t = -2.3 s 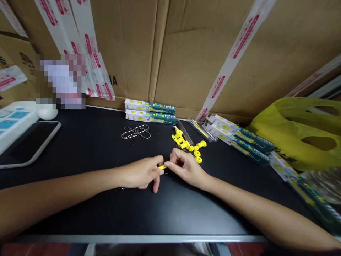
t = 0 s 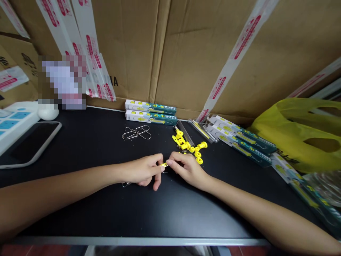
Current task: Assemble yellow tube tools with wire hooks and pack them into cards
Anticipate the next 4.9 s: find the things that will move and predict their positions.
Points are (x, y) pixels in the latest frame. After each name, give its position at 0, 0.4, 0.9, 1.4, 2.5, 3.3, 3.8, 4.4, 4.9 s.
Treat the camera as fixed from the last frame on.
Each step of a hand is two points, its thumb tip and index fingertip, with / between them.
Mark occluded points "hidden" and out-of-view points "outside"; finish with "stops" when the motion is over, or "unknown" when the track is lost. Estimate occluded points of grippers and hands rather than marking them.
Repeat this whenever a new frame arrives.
metal wire hook: (166, 171) (167, 171) (168, 170) (166, 170) (169, 161) (167, 168) (169, 169) (168, 161) (167, 167)

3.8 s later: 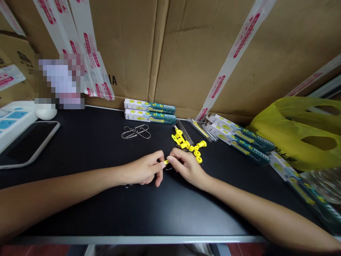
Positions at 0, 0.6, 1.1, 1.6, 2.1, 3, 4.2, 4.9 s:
metal wire hook: (169, 169) (168, 161) (166, 166) (168, 163) (165, 168) (170, 154) (168, 168) (170, 166)
right hand: (168, 157)/(174, 165) (166, 161)/(174, 165) (167, 166)/(175, 174) (168, 161)/(175, 169) (167, 160)/(177, 169) (176, 145)/(181, 159) (168, 160)/(172, 169) (168, 158)/(174, 169)

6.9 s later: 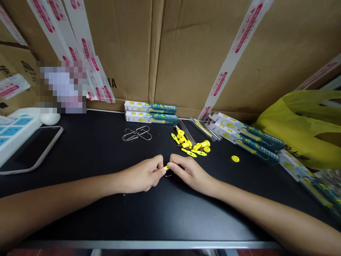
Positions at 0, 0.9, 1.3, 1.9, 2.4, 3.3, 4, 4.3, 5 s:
metal wire hook: (168, 175) (169, 174) (168, 175) (168, 170) (169, 167) (167, 177) (170, 171) (169, 173) (168, 178)
left hand: (170, 168)/(161, 173) (168, 170)/(161, 175) (169, 173)/(160, 177) (170, 165)/(162, 171) (167, 166)/(165, 173) (169, 171)/(164, 180) (170, 170)/(167, 178) (168, 170)/(168, 176) (172, 170)/(161, 177)
right hand: (168, 164)/(177, 172) (169, 168)/(179, 175) (168, 168)/(178, 176) (171, 163)/(178, 172) (170, 164)/(173, 172) (169, 172)/(181, 180) (169, 166)/(169, 177) (169, 163)/(172, 176) (170, 164)/(178, 176)

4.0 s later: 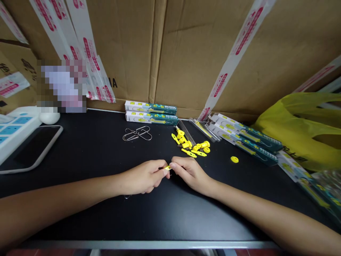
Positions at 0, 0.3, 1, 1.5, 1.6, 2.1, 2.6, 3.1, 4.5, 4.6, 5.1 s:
yellow rod tool with metal spring and ring: (167, 168) (167, 168) (168, 169) (167, 169) (167, 169) (168, 170) (167, 169) (166, 170) (160, 163) (160, 164) (166, 162)
metal wire hook: (170, 171) (170, 173) (169, 177) (170, 174) (170, 174) (170, 178) (169, 177) (168, 176) (171, 167) (171, 169) (169, 166)
left hand: (171, 170)/(168, 178) (169, 170)/(169, 176) (173, 170)/(162, 177) (173, 170)/(164, 178) (173, 170)/(164, 178) (174, 171)/(165, 174) (171, 169)/(162, 174) (169, 171)/(161, 177) (166, 167)/(164, 174) (166, 168)/(164, 175) (167, 162)/(165, 169)
right hand: (170, 166)/(170, 177) (170, 163)/(173, 176) (171, 164)/(179, 176) (173, 172)/(178, 178) (173, 172)/(179, 178) (171, 165)/(179, 174) (169, 166)/(178, 174) (168, 168)/(176, 175) (172, 171)/(174, 177) (172, 171)/(176, 178) (172, 166)/(177, 174)

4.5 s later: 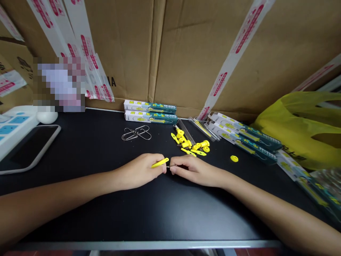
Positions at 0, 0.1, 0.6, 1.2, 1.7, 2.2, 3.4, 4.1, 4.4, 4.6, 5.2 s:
yellow rod tool with metal spring and ring: (160, 163) (160, 164) (166, 161) (166, 164) (167, 168) (165, 168) (164, 163) (165, 168) (164, 169) (164, 170) (168, 167)
metal wire hook: (170, 166) (171, 168) (169, 165) (168, 171) (168, 175) (166, 175) (167, 168) hidden hidden hidden hidden
left hand: (166, 167)/(164, 174) (165, 168)/(163, 175) (167, 162)/(164, 169) (166, 166)/(165, 172) (169, 167)/(165, 173) (168, 168)/(161, 175) (164, 166)/(160, 175) (164, 171)/(164, 180) (167, 171)/(164, 180) (168, 171)/(171, 172) (173, 165)/(173, 156)
right hand: (171, 170)/(174, 177) (172, 171)/(175, 178) (172, 165)/(177, 174) (172, 166)/(181, 174) (171, 166)/(181, 174) (168, 166)/(178, 174) (170, 165)/(176, 173) (167, 167)/(169, 176) (167, 166)/(171, 176) (167, 168)/(175, 177) (173, 175)/(167, 173)

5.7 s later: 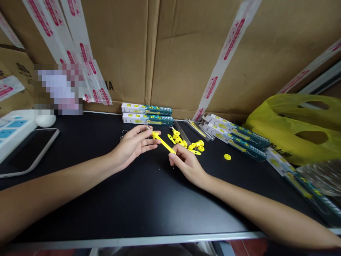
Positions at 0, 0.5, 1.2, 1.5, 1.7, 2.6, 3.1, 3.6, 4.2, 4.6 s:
yellow rod tool with metal spring and ring: (161, 142) (155, 155) (154, 154) (154, 155) (154, 156) (148, 166) (148, 168) (146, 169) (144, 172) (144, 173)
metal wire hook: (173, 164) (155, 180) (154, 179) (151, 180) (147, 181) (139, 191) (138, 190) (141, 190) stops
round yellow cap: (228, 157) (218, 154) (206, 151) (200, 151) stops
flat yellow handle piece: (184, 152) (184, 152) (184, 152) (184, 152) (184, 152) (184, 152) (189, 154) (177, 149) (175, 152) (175, 154)
left hand: (152, 131)/(153, 129) (156, 140)/(156, 140) (156, 140)/(157, 138) (158, 142)/(159, 137) (158, 143)/(160, 138) (163, 151)/(159, 151) (165, 154)/(163, 159) (165, 154)/(159, 156) (164, 154)/(158, 157) (164, 156)/(157, 158)
right hand: (170, 153)/(174, 161) (198, 142)/(204, 147) (206, 152)/(205, 148) (204, 151)/(203, 146) (203, 145)/(202, 144) (186, 155)/(186, 152) (182, 155)/(188, 155) (172, 147)/(173, 151) (171, 152)/(171, 154) (170, 154)/(170, 155)

